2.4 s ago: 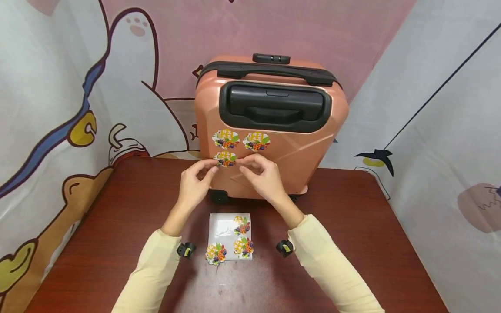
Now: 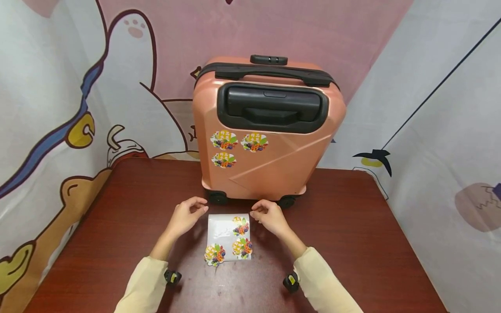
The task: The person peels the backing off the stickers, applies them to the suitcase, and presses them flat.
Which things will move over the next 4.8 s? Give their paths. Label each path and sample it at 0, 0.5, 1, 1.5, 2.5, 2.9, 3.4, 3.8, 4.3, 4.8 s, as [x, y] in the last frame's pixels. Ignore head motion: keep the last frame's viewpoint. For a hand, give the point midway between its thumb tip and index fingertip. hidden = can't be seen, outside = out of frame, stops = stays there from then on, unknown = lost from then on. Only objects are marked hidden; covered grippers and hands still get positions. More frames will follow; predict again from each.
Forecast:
left hand: [212, 207] [211, 219] [213, 223] [213, 223] [214, 221] stops
right hand: [257, 212] [256, 220] [254, 222] [254, 225] [255, 226] [255, 224] [256, 222] [256, 220] [253, 216] [251, 217]

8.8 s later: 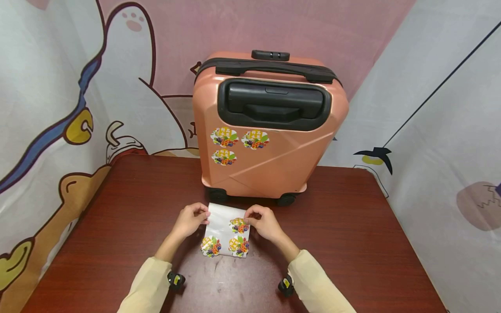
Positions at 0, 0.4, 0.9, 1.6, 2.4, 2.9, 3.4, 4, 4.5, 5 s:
colorful fruit sticker: [239, 226] [240, 221] [243, 220] [243, 221] [242, 216] [242, 216] [242, 210] [248, 191] [253, 182] [256, 179]
left hand: [214, 214] [211, 213] [209, 216] [209, 210] [238, 214] [239, 214] [239, 208] [245, 190] [252, 181] [254, 178]
right hand: [250, 220] [253, 219] [255, 218] [255, 218] [253, 214] [255, 215] [256, 212] [261, 193] [266, 183] [267, 180]

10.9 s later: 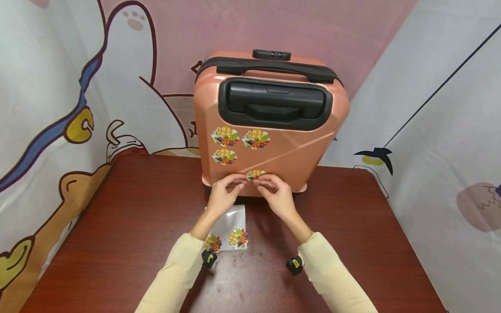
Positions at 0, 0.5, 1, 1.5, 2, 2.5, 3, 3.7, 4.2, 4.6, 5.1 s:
left hand: [250, 182] [250, 182] [250, 181] [250, 182] [250, 182] [249, 182] [247, 184] [230, 191] [218, 198] [211, 208] [206, 222]
right hand: [264, 183] [268, 179] [272, 175] [274, 180] [275, 178] [276, 177] [276, 181] [268, 197] [261, 211] [258, 218] [255, 225]

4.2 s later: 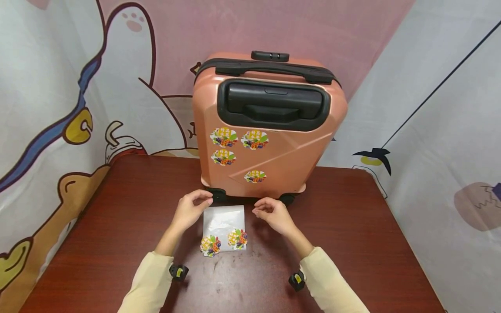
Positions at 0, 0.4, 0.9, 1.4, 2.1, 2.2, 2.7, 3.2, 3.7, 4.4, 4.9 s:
left hand: [217, 199] [210, 208] [205, 222] [207, 234] [209, 238] [209, 237] [210, 233] [212, 233] stops
right hand: [260, 211] [257, 219] [254, 225] [251, 230] [250, 233] [250, 233] [251, 232] [254, 226] [239, 227] [228, 234] [227, 235]

